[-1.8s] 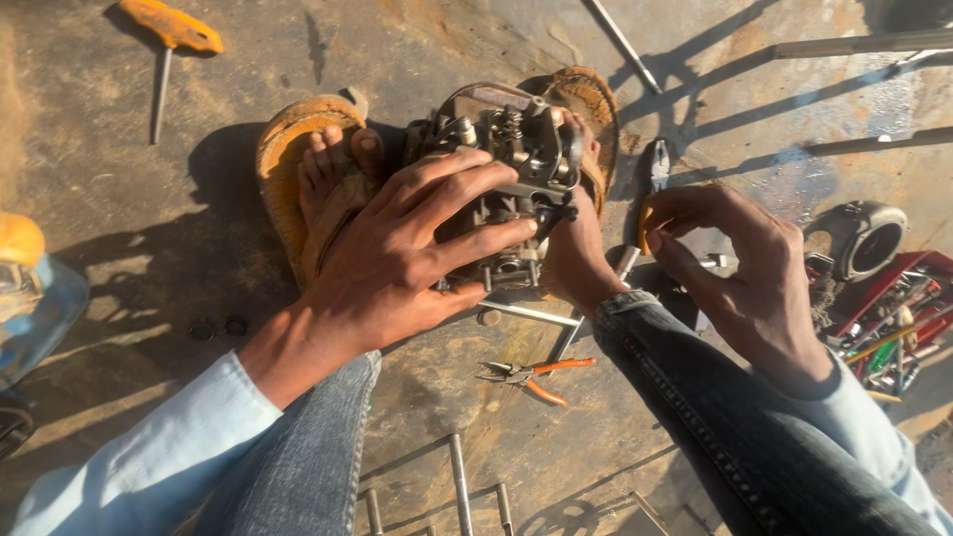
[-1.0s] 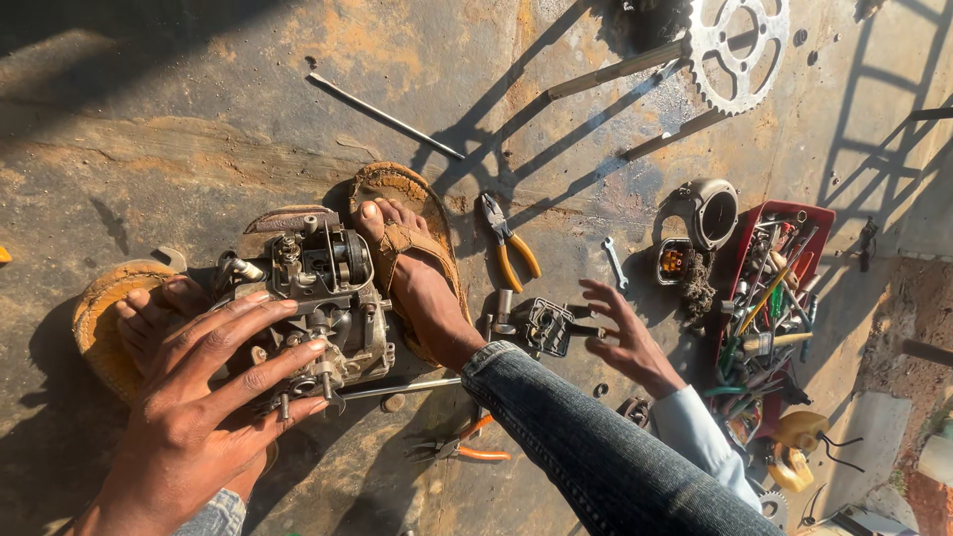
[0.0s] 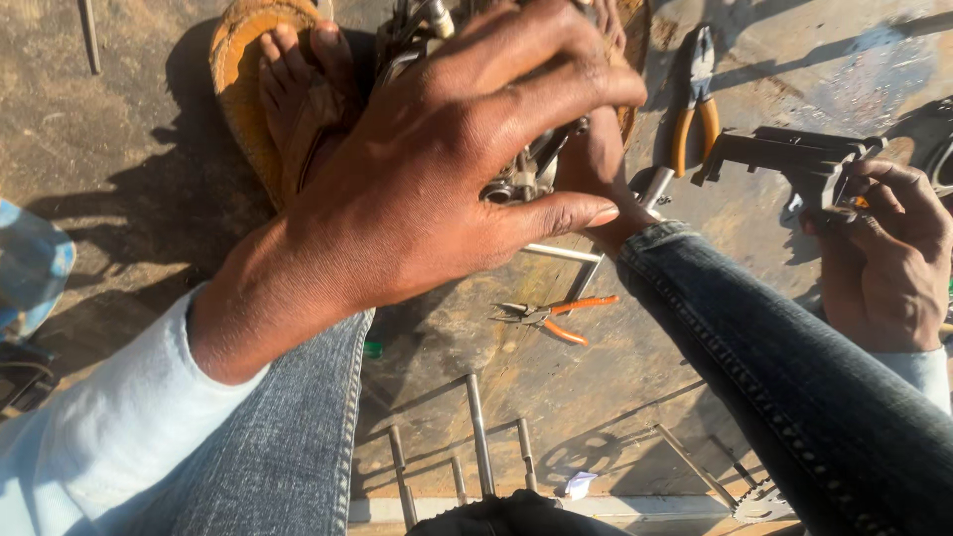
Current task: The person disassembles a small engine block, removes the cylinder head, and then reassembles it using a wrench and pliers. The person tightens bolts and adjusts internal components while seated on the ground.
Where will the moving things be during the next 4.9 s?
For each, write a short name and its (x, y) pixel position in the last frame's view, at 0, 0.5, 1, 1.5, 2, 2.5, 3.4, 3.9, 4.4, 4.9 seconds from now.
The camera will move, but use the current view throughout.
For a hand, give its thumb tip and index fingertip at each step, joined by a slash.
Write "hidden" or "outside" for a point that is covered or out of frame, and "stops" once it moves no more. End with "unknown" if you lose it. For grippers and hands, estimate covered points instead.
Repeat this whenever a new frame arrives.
black plastic air filter housing: (797, 164) (685, 164) (586, 103) outside outside (352, 86) (474, 225) (506, 232) stops
left hand: (604, 237)/(638, 96) (637, 246)/(731, 29) (488, 171)/(515, 37) (372, 61)/outside (384, 67)/outside (288, 113)/outside (430, 268)/(442, 193) (449, 268)/(460, 187) (449, 254)/(471, 189) (453, 250)/(480, 188)
right hand: (634, 113)/(613, 96) (756, 261)/(757, 233) (825, 187)/(822, 161) (657, 240)/(671, 216) (625, 197)/(622, 180) (663, 174)/(663, 156) (649, 183)/(627, 184) (565, 238)/(559, 182) (586, 227)/(576, 172) (585, 241)/(586, 175)

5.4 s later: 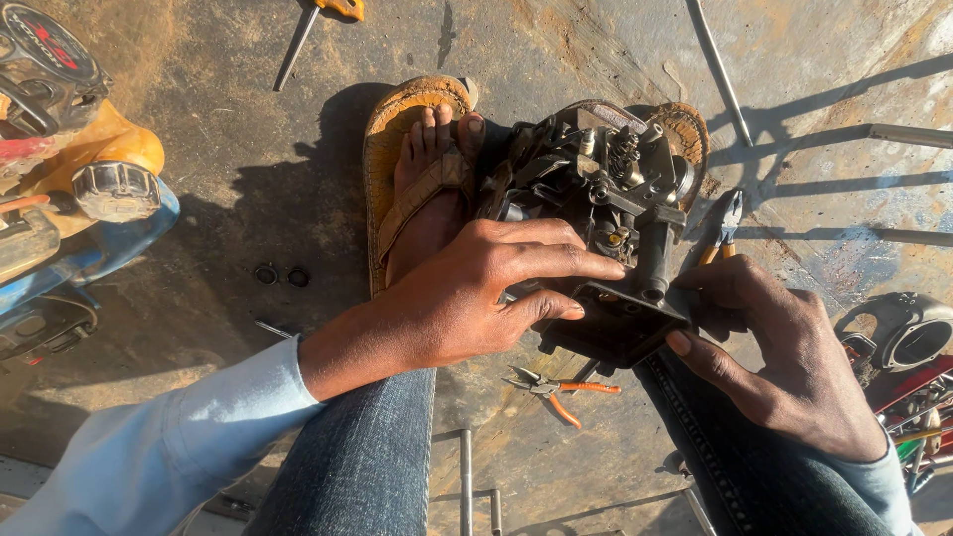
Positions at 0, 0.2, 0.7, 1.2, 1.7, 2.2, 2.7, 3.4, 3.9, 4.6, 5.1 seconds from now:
black plastic air filter housing: (614, 320) (615, 322) (619, 310) (625, 305) (655, 280) (687, 252) (666, 309) (643, 311) (641, 308) stops
left hand: (576, 318)/(624, 275) (582, 317)/(634, 275) (588, 320)/(638, 273) (578, 299)/(643, 260) (717, 348)/(818, 318) (703, 381)/(764, 362) (606, 310)/(598, 308) (605, 312)/(617, 302) (583, 298)/(608, 297) (593, 310)/(615, 301) (581, 313)/(627, 290)
right hand: (678, 344)/(686, 297) (674, 343)/(678, 297) (674, 329)/(684, 288) (760, 328)/(750, 294) (770, 361)/(759, 254) (744, 398)/(730, 293) (622, 500)/(621, 487) (646, 368)/(663, 342) (648, 321)/(674, 302) (651, 325)/(660, 308) (640, 327)/(654, 293)

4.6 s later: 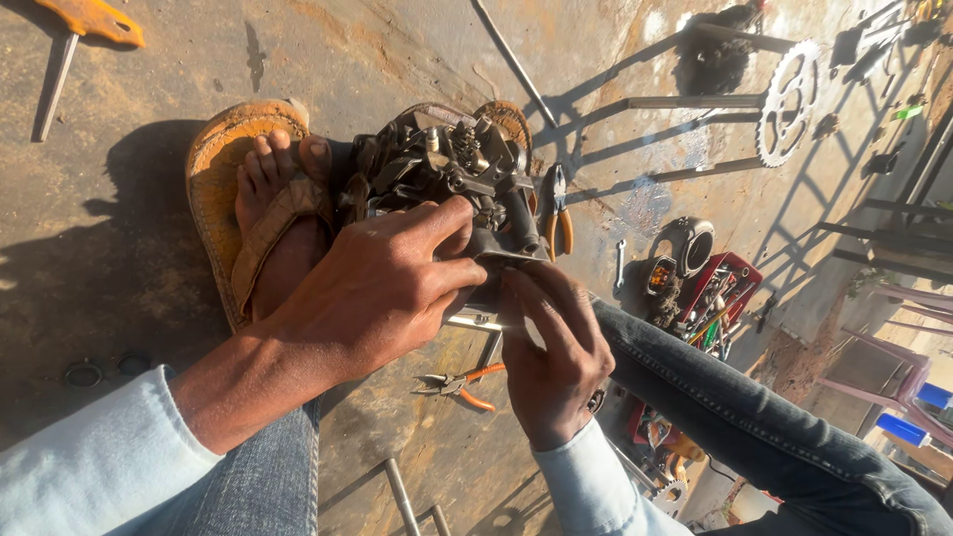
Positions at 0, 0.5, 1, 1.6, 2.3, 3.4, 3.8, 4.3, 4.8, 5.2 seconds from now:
black plastic air filter housing: (499, 271) (505, 269) (505, 264) (502, 267) (501, 268) (506, 269) (508, 266) (457, 272) hidden hidden
left hand: (462, 288)/(478, 275) (453, 295)/(485, 263) (448, 285)/(459, 279) (461, 287)/(466, 276) (456, 292)/(462, 278) (466, 292)/(464, 278) (469, 283)/(460, 271) (394, 258)/(416, 221) (527, 210)/(518, 195) (524, 187)/(513, 170)
right hand: (512, 288)/(515, 270) (504, 292)/(507, 259) (507, 273)/(520, 259) (507, 282)/(523, 260) (509, 277)/(522, 260) (499, 272)/(520, 273) (504, 271)/(520, 267) (663, 514)/(678, 523) (601, 467)/(597, 481) (535, 409)/(528, 420)

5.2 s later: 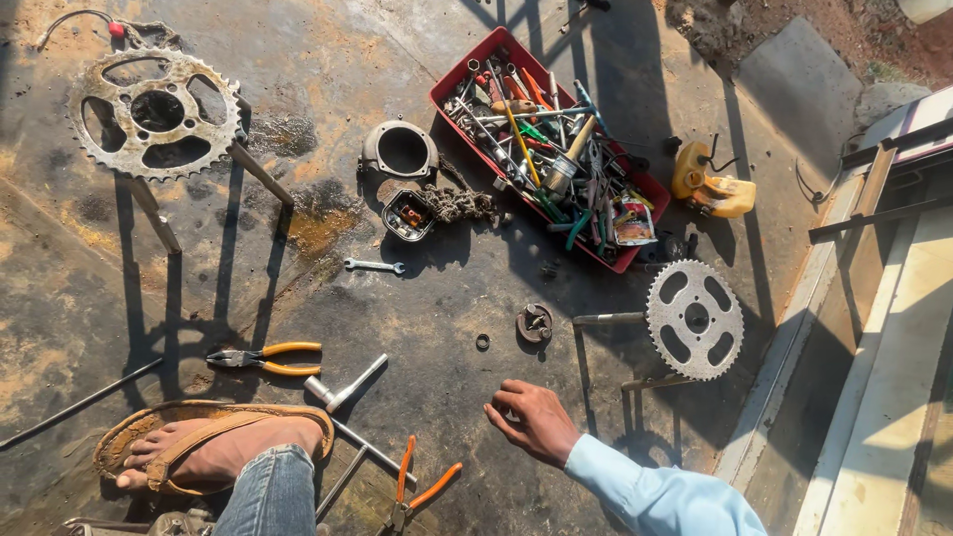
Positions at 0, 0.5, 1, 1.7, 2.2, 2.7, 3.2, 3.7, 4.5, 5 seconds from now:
blue T-handle socket wrench: (573, 110) (573, 110) (568, 113) (618, 131) (651, 133) (567, 111) hidden outside outside outside
left hand: (186, 426)/(199, 397) (126, 413)/(140, 381) (137, 432)/(140, 397) (135, 453)/(139, 410) (151, 471)/(179, 427) outside outside outside outside outside
right hand: (488, 411)/(503, 416) (511, 305)/(519, 300) (552, 141)/(548, 93) (614, 133)/(612, 131) (630, 140)/(620, 132) (577, 83)/(563, 94) outside outside outside outside

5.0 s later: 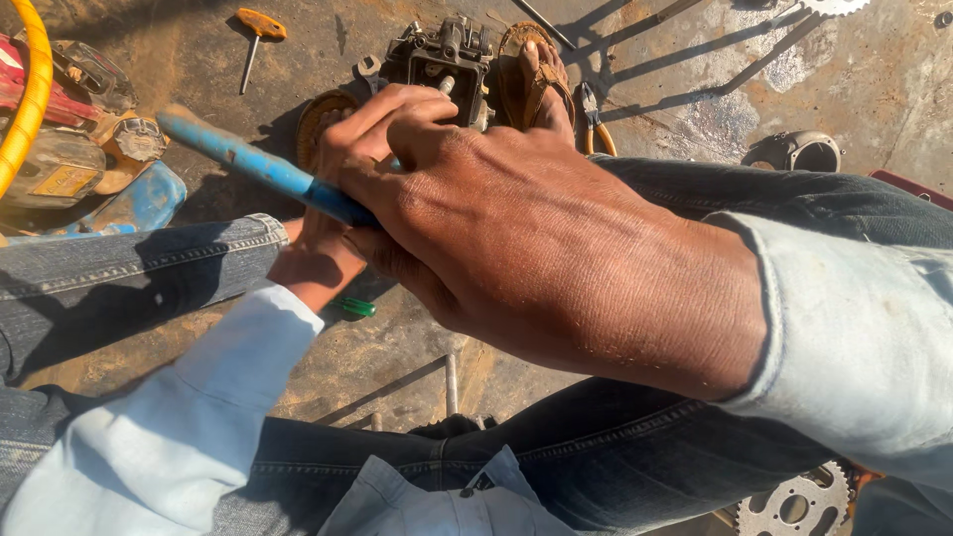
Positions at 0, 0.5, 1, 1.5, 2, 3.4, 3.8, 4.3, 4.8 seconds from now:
blue T-handle socket wrench: (380, 208) (419, 221) (420, 200) (439, 184) (426, 182) (384, 205) (401, 158) (424, 174) (417, 172)
left hand: (448, 152)/(443, 102) (460, 174)/(448, 136) (449, 189)/(426, 137) (444, 176)/(433, 122) (445, 179)/(444, 132) (390, 188)/(345, 137) (432, 160)/(397, 93) (434, 168)/(391, 90) (435, 166)/(387, 76)
right hand: (370, 249)/(353, 181) (410, 214)/(454, 184) (476, 261)/(317, 273) (457, 266)/(253, 287) (473, 259)/(454, 237) (425, 288)/(302, 282) (411, 212)/(304, 188) (475, 213)/(324, 241) (491, 194)/(318, 209)

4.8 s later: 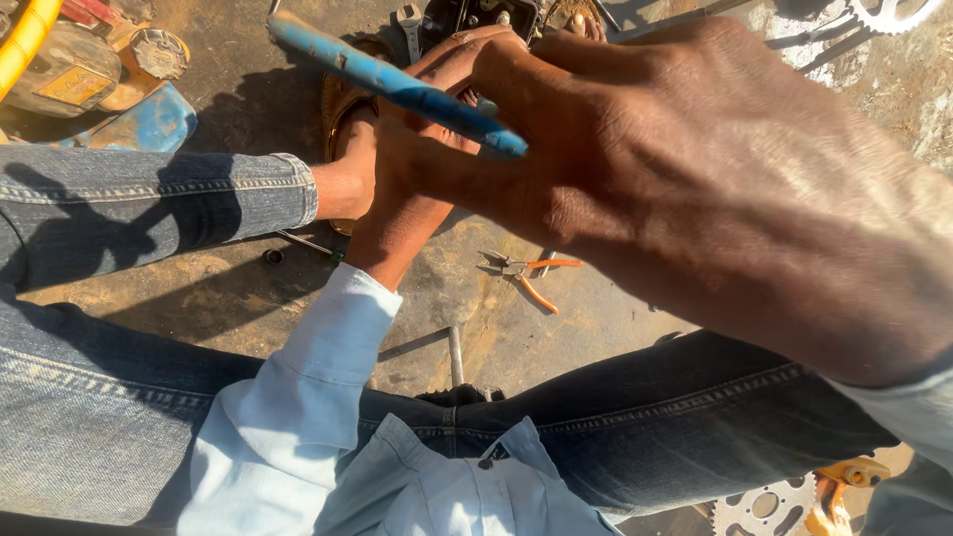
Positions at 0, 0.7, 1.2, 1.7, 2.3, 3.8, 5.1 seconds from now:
small engine block: (484, 18) (474, 34) (480, 38) (485, 40) (464, 27) (468, 43) (462, 24)
black plastic air filter housing: (499, 18) (501, 49) (511, 57) (516, 62) (516, 53) (538, 62) (523, 50)
blue T-handle socket wrench: (488, 122) (541, 95) (530, 220) (524, 147) (556, 115) (712, 178) (705, 182)
left hand: (489, 124)/(464, 16) (484, 79)/outside (490, 70)/outside (489, 85)/outside (509, 83)/outside (524, 88)/(541, 10) (525, 75)/(504, 15)
right hand: (579, 152)/(405, 140) (488, 144)/(508, 95) (483, 271)/(483, 224) (485, 188)/(502, 248) (635, 66)/(621, 90) (741, 306)/(699, 211) (715, 215)/(725, 151)

